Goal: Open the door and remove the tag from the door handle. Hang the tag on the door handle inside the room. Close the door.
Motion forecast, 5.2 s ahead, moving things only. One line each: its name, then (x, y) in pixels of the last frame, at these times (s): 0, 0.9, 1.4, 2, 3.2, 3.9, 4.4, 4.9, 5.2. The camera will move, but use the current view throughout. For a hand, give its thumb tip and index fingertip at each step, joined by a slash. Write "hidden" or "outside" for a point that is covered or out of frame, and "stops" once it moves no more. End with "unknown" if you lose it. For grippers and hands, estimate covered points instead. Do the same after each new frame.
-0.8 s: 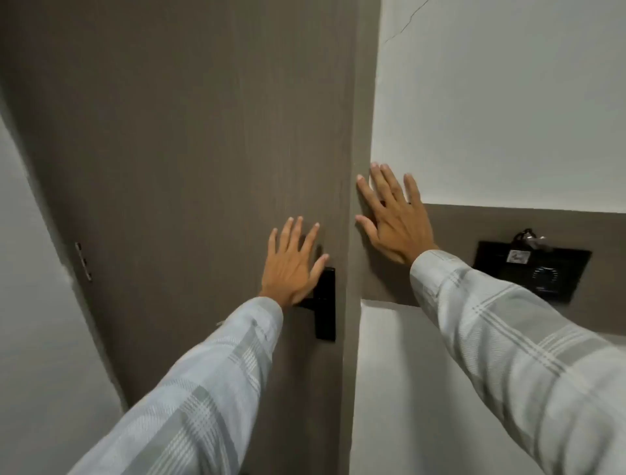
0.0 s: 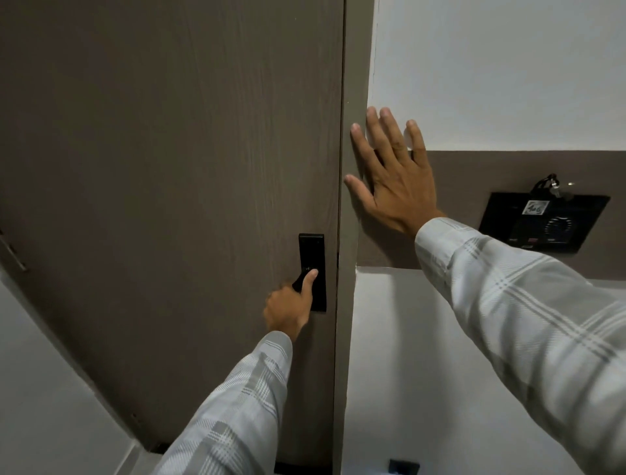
brown wooden door with black lever handle: (196, 211) (184, 212) (176, 241) (149, 277) hidden hidden hidden (173, 301) (112, 311)
white do-not-disturb tag: hidden (473, 357) (473, 357) (387, 386) outside outside outside hidden hidden
left hand: (313, 274)/(294, 302) (293, 305)/(263, 335) (289, 347)/(241, 302) (281, 388)/(199, 348) outside outside outside (425, 377)/(407, 327) (261, 405)/(201, 348)
right hand: (352, 172)/(362, 121) (377, 235)/(369, 200) (314, 391)/(303, 339) (260, 357)/(258, 361) outside outside outside (444, 332)/(434, 300) (229, 339)/(244, 249)

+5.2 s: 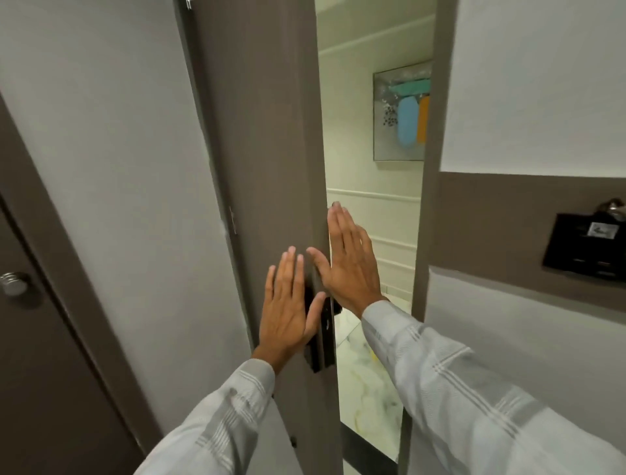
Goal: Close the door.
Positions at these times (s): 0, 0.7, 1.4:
brown wooden door with black lever handle: (274, 225) (305, 205) (312, 190)
left hand: (321, 292)/(302, 256) (364, 282)/(353, 249) (386, 257)/(380, 232)
right hand: (313, 250)/(330, 211) (381, 221)/(380, 191) (404, 201)/(407, 176)

